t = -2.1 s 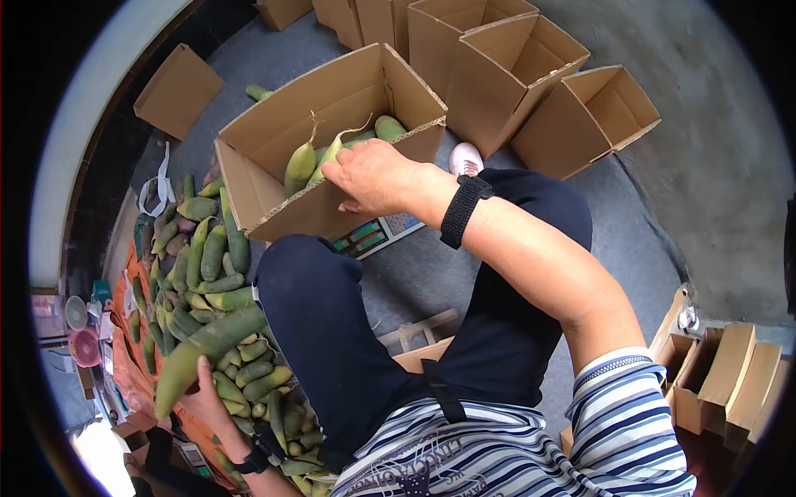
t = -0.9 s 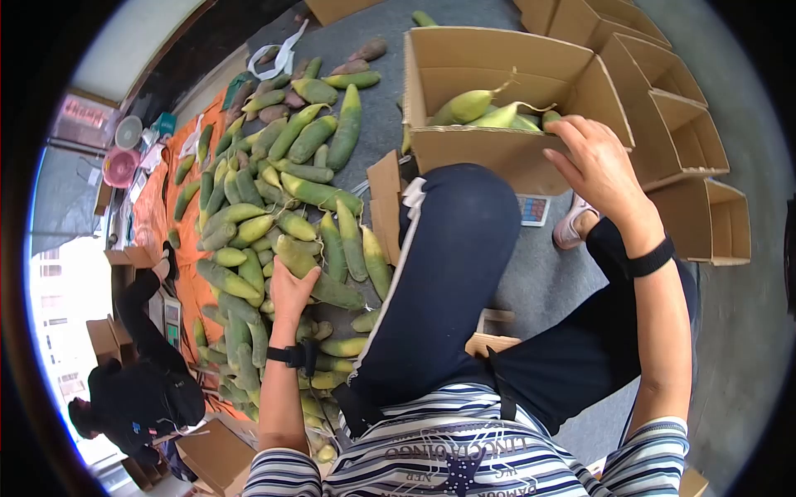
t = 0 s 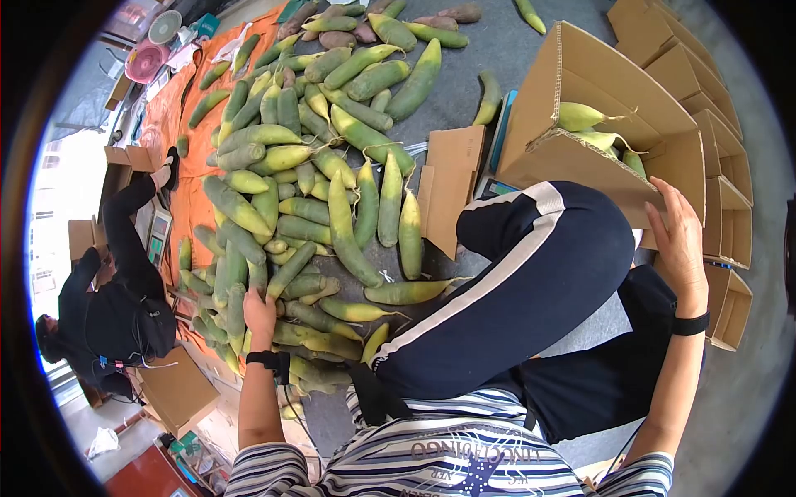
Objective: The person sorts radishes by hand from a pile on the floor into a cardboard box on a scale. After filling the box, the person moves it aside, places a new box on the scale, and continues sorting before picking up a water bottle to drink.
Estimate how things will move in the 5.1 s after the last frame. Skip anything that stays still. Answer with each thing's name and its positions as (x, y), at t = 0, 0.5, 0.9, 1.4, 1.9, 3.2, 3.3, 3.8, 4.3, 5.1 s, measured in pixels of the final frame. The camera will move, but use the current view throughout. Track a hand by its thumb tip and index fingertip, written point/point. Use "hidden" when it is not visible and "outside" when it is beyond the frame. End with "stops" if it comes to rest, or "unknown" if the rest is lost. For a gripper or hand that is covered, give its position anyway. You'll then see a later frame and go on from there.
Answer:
open cardboard box: (603, 130) (603, 130) (603, 130) (603, 130) (603, 130) (617, 147) (624, 150) (611, 143) (619, 140) (661, 199)
green radish with thin root: (408, 293) (408, 293) (408, 293) (415, 283) (476, 36) (625, 161) stops
left hand: (269, 296)/(261, 291) (290, 288)/(277, 267) (352, 293)/(350, 282) (405, 307)/(401, 285) (526, 120)/(456, 17) (654, 95)/(633, 85) (671, 95)/(650, 74) (636, 40)/(611, 17) (567, 75)/(539, 63) (630, 121)/(623, 126)
right hand: (654, 206)/(658, 181) (653, 207)/(658, 181) (651, 208)/(654, 181) (652, 206)/(656, 180) (649, 216)/(662, 199) (733, 414)/(733, 410) (716, 463)/(718, 458) unknown

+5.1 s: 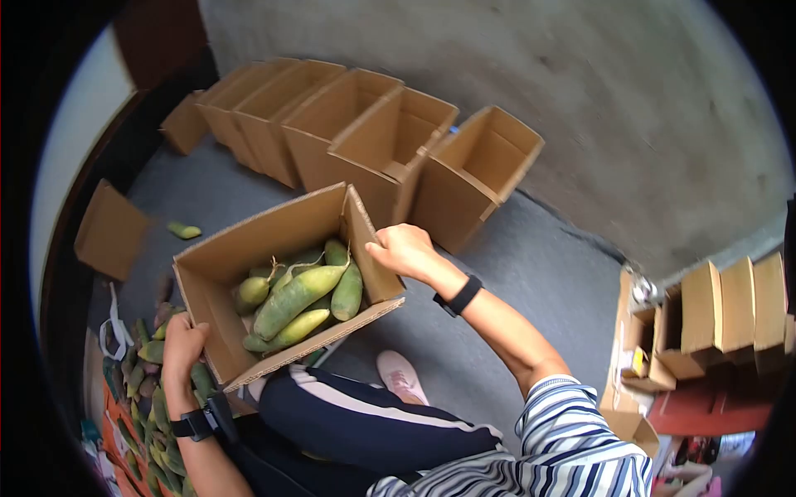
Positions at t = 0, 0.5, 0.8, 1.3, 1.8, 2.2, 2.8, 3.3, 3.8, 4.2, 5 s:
open cardboard box: (286, 288) (545, 346) (572, 377) (575, 370) (557, 393) (562, 429) (585, 430) (589, 426) (536, 447) stops
open cardboard box: (475, 176) (475, 176) (475, 176) (475, 176) (475, 176) (475, 176) (475, 176) (475, 176) (472, 179) (447, 278) (400, 255)
left hand: (204, 327)/(210, 329) (480, 337)/(467, 335) (546, 328)/(534, 325) (377, 304)/(370, 314) (341, 320)/(340, 326) (330, 315)/(333, 320) (360, 323)/(359, 330) (347, 326)/(348, 328) (277, 324)/(280, 325) (259, 324)/(267, 323) (150, 328)/(161, 320)
right hand: (367, 247)/(383, 250) (598, 355)/(599, 363) (615, 397)/(617, 403) (534, 340)/(542, 322) (528, 385)/(533, 360) (524, 459)/(515, 448) (554, 468)/(554, 443) (535, 423)/(545, 412) (470, 207)/(482, 202) (417, 349)/(421, 323) (459, 324)/(457, 319)

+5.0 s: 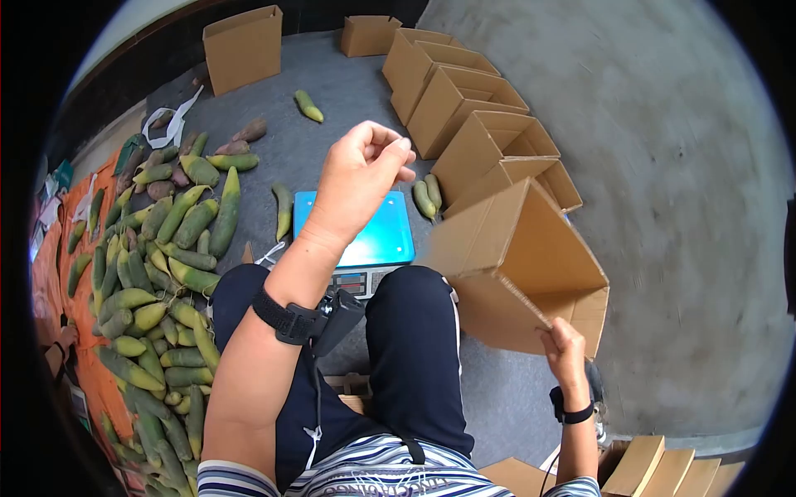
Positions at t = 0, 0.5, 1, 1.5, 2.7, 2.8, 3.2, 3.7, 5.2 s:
open cardboard box: (516, 267) (411, 179) (340, 173) (364, 178) (370, 180) stops
long curved green radish: hidden hidden (212, 366) (212, 366) hidden hidden (170, 332) (294, 163) (301, 166)
left hand: (407, 141)/(405, 146) (341, 96)/(322, 90) (365, 113)/(345, 108) (117, 197)/(121, 196) (236, 356)/(226, 347) (242, 369)/(229, 359) (149, 350)/(123, 333) (298, 137)/(283, 106) (234, 314)/(218, 305)
right hand: (543, 334)/(546, 329) (402, 219)/(412, 211) (385, 192)/(374, 185) (395, 214)/(389, 183) (429, 211)/(431, 193) (433, 211)/(435, 195) (429, 214)/(434, 207) (439, 218)/(431, 212) (425, 215)/(426, 205)

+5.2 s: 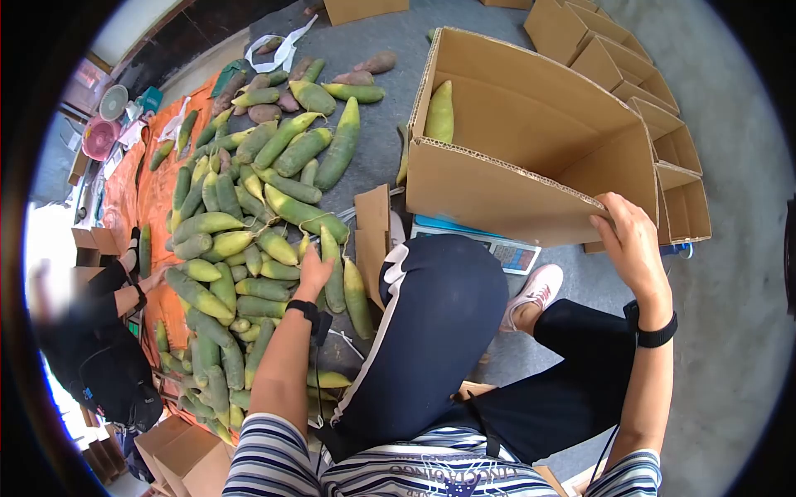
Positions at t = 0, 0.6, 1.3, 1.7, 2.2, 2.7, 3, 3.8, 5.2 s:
green radish with yellow tip: (332, 270) (340, 280) (254, 161) (543, 148) stops
long green radish: hidden hidden hidden hidden (306, 410) (314, 408) (322, 401) (486, 81) hidden
left hand: (331, 255)/(315, 242) (346, 271)/(332, 255) (210, 240)/(156, 210) (527, 131)/(514, 103) (276, 385)/(271, 383) (297, 412)/(291, 402) (323, 406)/(314, 399) (345, 121)/(307, 77) (301, 424)/(296, 413)
right hand: (599, 218)/(603, 208) (596, 218)/(601, 206) (598, 224)/(607, 220) (599, 225)/(607, 221) (599, 220)/(609, 211) (594, 216)/(609, 211) (597, 219)/(614, 216) (599, 225)/(613, 221) (597, 223)/(608, 211)

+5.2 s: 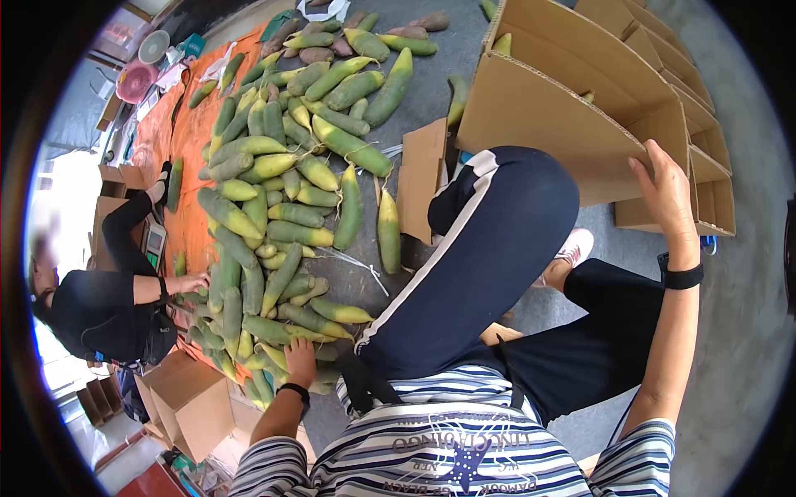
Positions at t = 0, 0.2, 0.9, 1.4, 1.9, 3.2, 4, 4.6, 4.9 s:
dark green radish: (276, 333) (276, 333) (276, 333) (291, 338) (353, 58) (570, 89) stops
slender green radish: (281, 277) (281, 277) (281, 277) (281, 277) (281, 277) (281, 277) (288, 264) (289, 134) hidden
left hand: (311, 359)/(309, 347) (310, 364)/(303, 349) (308, 357)/(308, 353) (298, 353)/(301, 342) (235, 133)/(213, 88) (300, 341)/(292, 334) (290, 288)/(275, 277) (330, 149)/(308, 121) (625, 2)/outside

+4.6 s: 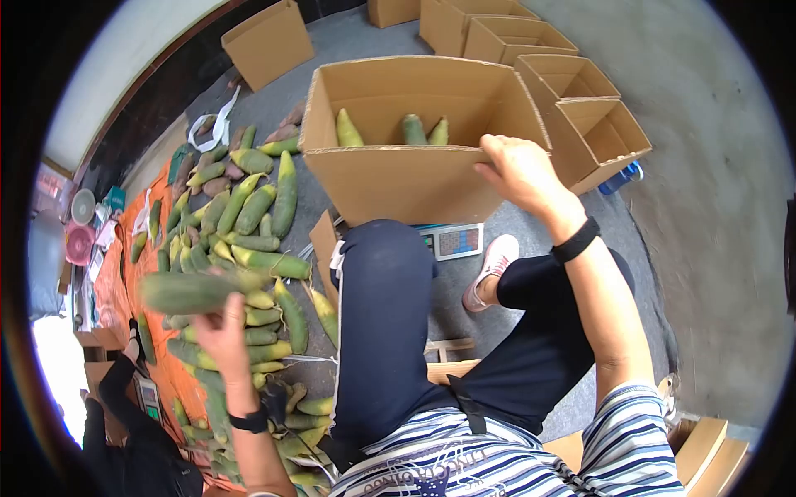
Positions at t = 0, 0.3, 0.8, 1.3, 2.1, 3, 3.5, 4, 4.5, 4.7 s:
slender green radish: (199, 292) (248, 15) hidden hidden hidden hidden hidden hidden hidden hidden
green radish with pale tip: (306, 421) (306, 421) (306, 421) (306, 421) (290, 362) hidden hidden hidden hidden hidden
short yellow-green radish: (316, 406) (316, 406) (316, 406) (316, 406) (316, 406) (316, 406) (316, 406) (316, 402) (314, 398) (302, 366)
left hand: (228, 294)/(207, 278) (328, 68)/(296, 39) (314, 338)/(309, 326) (304, 443)/(298, 434) (300, 371)/(281, 358) (314, 262)/(304, 246) (355, 444)/(352, 441) (332, 414)/(330, 409) (337, 397)/(331, 390) (296, 364)/(290, 361)
right hand: (481, 166)/(495, 156) (482, 168)/(496, 158) (484, 173)/(498, 162) (480, 167)/(496, 156) (481, 167)/(495, 157) (480, 180)/(491, 165) (475, 164)/(470, 139) (470, 163)/(475, 139) (471, 160)/(476, 139) (474, 164)/(481, 147)

